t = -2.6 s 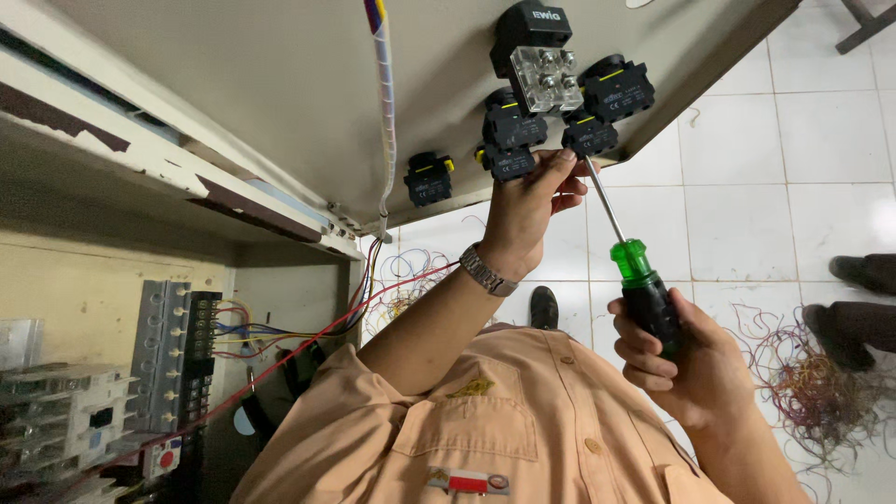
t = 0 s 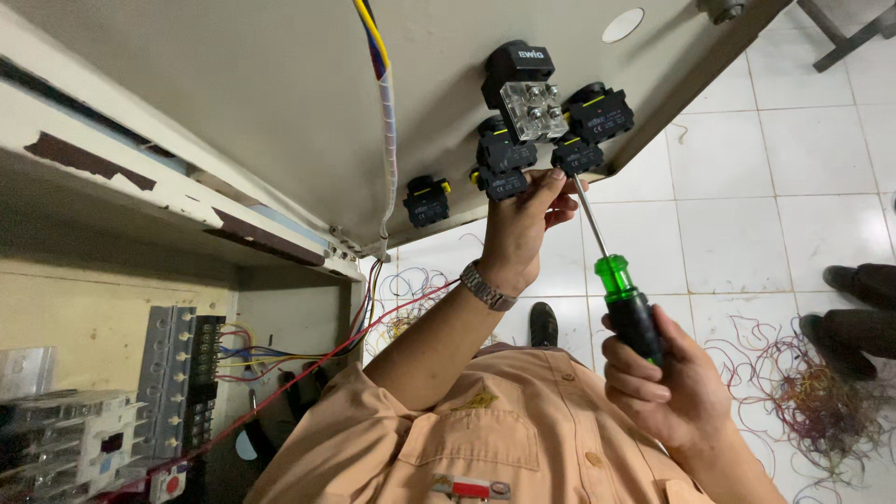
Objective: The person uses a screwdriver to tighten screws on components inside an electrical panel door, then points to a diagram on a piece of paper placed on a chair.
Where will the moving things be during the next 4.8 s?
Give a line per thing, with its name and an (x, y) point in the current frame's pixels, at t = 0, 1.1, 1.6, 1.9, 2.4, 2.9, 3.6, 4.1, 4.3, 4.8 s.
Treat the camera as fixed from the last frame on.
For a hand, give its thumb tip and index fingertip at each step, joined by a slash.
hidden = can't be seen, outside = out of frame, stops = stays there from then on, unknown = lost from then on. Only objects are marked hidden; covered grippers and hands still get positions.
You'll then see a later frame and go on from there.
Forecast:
green and black screwdriver: (613, 274) (626, 270) (616, 273) (629, 265) (662, 275) (667, 267) (687, 261) (596, 332) (541, 378) (511, 495)
long red wire: (378, 322) (378, 321) (377, 322) (378, 321) (380, 324) (382, 314) (404, 283) (394, 328) stops
left hand: (559, 174)/(571, 182) (558, 173)/(567, 178) (556, 174)/(571, 181) (556, 172)/(566, 177) (555, 182)/(565, 182) (554, 182)/(561, 179) (547, 195)/(542, 197) (512, 294)/(494, 269) (498, 438)/(465, 405) (515, 492)/(498, 492)
right hand: (651, 315)/(605, 326) (671, 302)/(634, 309) (617, 327)/(653, 296) (677, 299)/(630, 298) (695, 328)/(690, 328) (697, 321)/(692, 308) (725, 300)/(684, 250) (627, 350)/(573, 330) (574, 401)/(532, 382) (546, 447)/(511, 455)

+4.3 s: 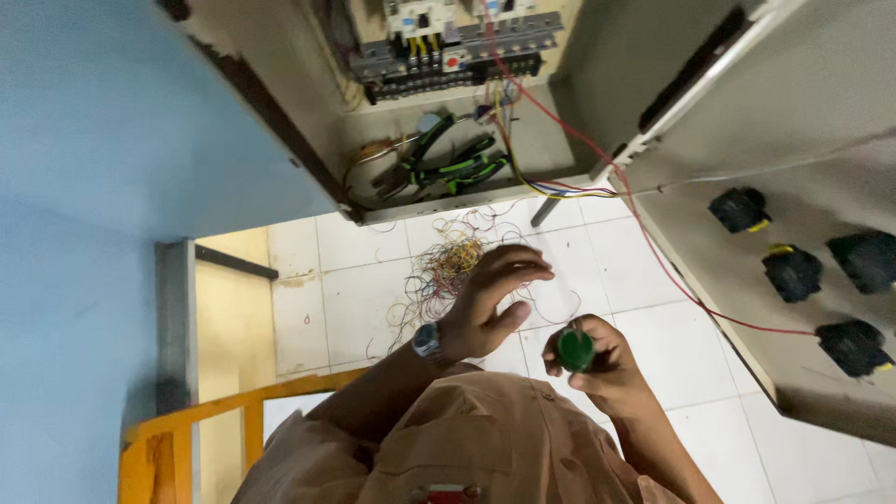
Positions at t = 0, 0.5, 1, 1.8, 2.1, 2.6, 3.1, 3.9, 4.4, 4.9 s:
green and black screwdriver: (574, 349) (437, 348) (412, 483) (388, 457) (354, 452) (324, 465) (321, 463) (344, 441) (350, 415) (351, 392)
left hand: (535, 309)/(553, 275) (451, 347)/(447, 332) (414, 478)/(399, 473) (403, 482)/(384, 489) (372, 482)/(335, 498) (358, 467)/(322, 500) (379, 461)/(323, 499) stops
right hand: (565, 381)/(564, 342) (479, 376)/(462, 345) (445, 492)/(429, 462) (409, 461)/(406, 447) (368, 454)/(371, 441) (337, 466)/(342, 458) (331, 459)/(341, 457) (351, 437)/(358, 428) (359, 410)/(365, 404) (361, 388)/(369, 386)

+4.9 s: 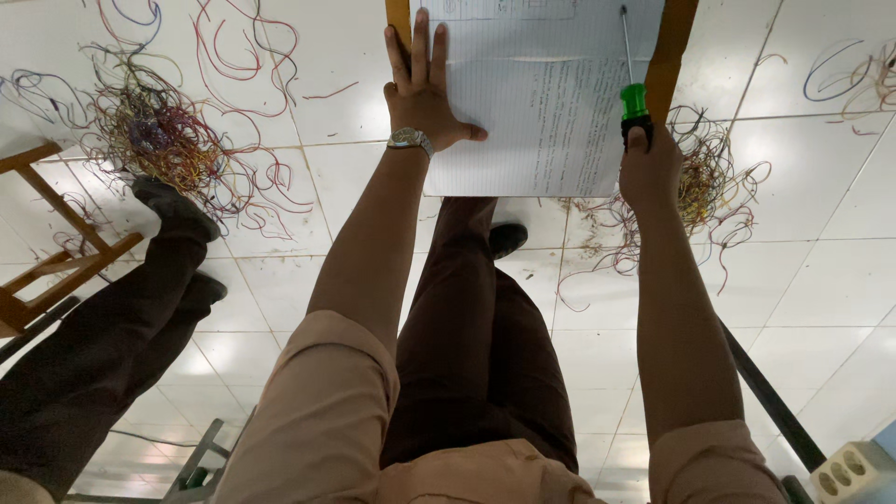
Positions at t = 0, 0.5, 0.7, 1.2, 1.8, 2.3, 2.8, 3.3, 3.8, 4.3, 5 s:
green and black screwdriver: (633, 99) (625, 108) (626, 109) (624, 108) (623, 109) (640, 123) (649, 98) (621, 82) (616, 84) stops
left hand: (491, 136)/(437, 24) (487, 136)/(435, 24) (488, 137)/(435, 24) (486, 136)/(434, 23) (486, 136)/(433, 22) (486, 131)/(413, 68) (481, 116)/(411, 41) stops
right hand: (639, 130)/(633, 143) (629, 135)/(619, 150) (629, 136)/(619, 151) (626, 136)/(616, 147) (621, 137)/(614, 145) (632, 152)/(630, 154) (639, 138)/(646, 126) (621, 113)/(624, 125) (619, 112)/(614, 130) stops

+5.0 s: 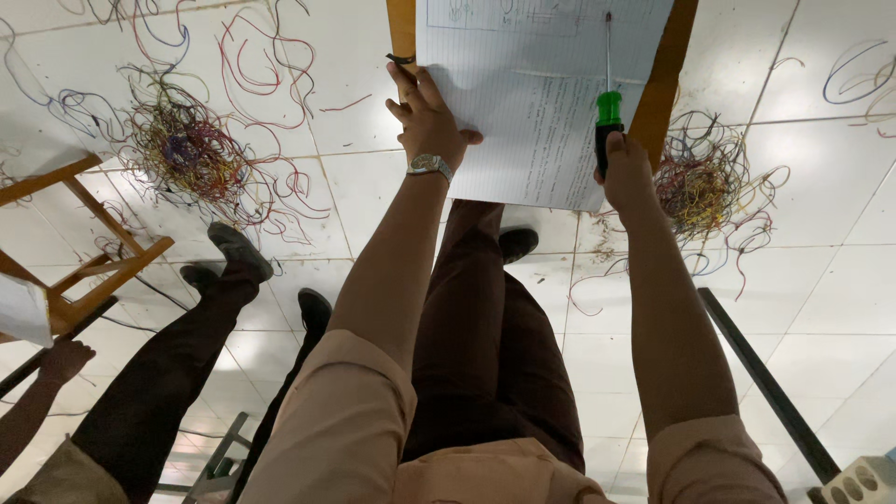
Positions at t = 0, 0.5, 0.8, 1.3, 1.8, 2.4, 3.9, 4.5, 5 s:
green and black screwdriver: (609, 108) (600, 121) (605, 122) (605, 114) (600, 114) (598, 111) (588, 105) (582, 126) (520, 107)
right hand: (616, 130)/(605, 149) (600, 160)/(601, 165) (612, 147)/(604, 169) (611, 140)/(601, 160) (604, 141)/(595, 154) (603, 136)/(589, 153) (592, 129)/(585, 152) (581, 151)/(576, 172) (525, 137)/(536, 154)

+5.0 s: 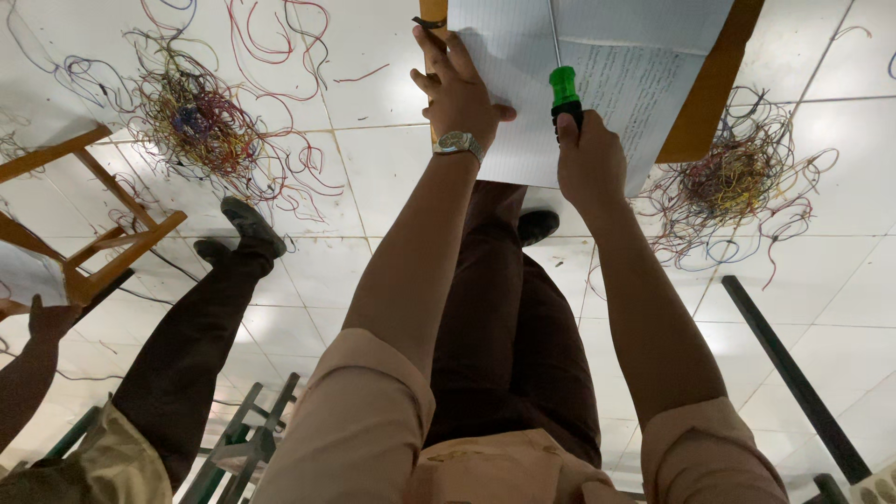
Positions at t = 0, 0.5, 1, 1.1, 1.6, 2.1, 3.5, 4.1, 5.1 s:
green and black screwdriver: (563, 84) (568, 53) (586, 64) (592, 69) (612, 88) (644, 92) (634, 92) (630, 89) (594, 134)
left hand: (514, 116)/(443, 34) (515, 118)/(442, 36) (515, 119)/(442, 35) (515, 118)/(443, 35) (512, 116)/(442, 36) (508, 114)/(440, 31) (510, 117)/(440, 35) (510, 114)/(438, 31) (451, 213)/(409, 162)
right hand: (567, 118)/(576, 137) (576, 82)/(578, 106) (596, 95)/(592, 123) (601, 98)/(595, 127) (618, 117)/(613, 142) (647, 119)/(635, 143) (627, 119)/(622, 133) (618, 119)/(619, 132) (583, 167)/(607, 153)

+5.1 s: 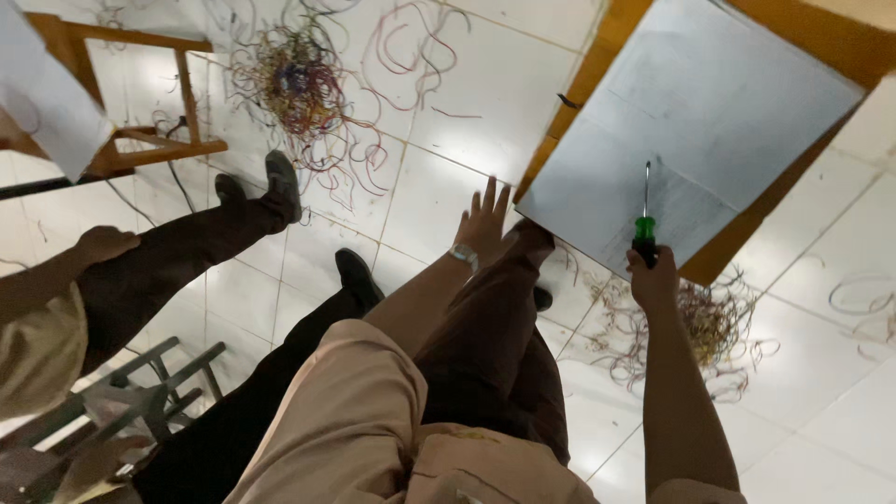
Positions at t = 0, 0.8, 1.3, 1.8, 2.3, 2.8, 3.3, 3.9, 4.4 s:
green and black screwdriver: (644, 228) (620, 339) (650, 271) (674, 193) (684, 171) (672, 169) (681, 168) (684, 179) (675, 182)
left hand: (516, 237)/(506, 184) (402, 329)/(390, 313) (509, 243)/(498, 212) (603, 178)/(626, 99) (597, 187)/(619, 98) (597, 190)/(619, 98) (595, 188)/(616, 99) stops
right hand: (628, 247)/(646, 247) (601, 361)/(620, 357) (635, 294)/(646, 294) (671, 212)/(668, 224) (687, 190)/(679, 211) (669, 186)/(668, 216) (675, 187)/(676, 217) (681, 197)/(680, 226) (668, 200)/(667, 228)

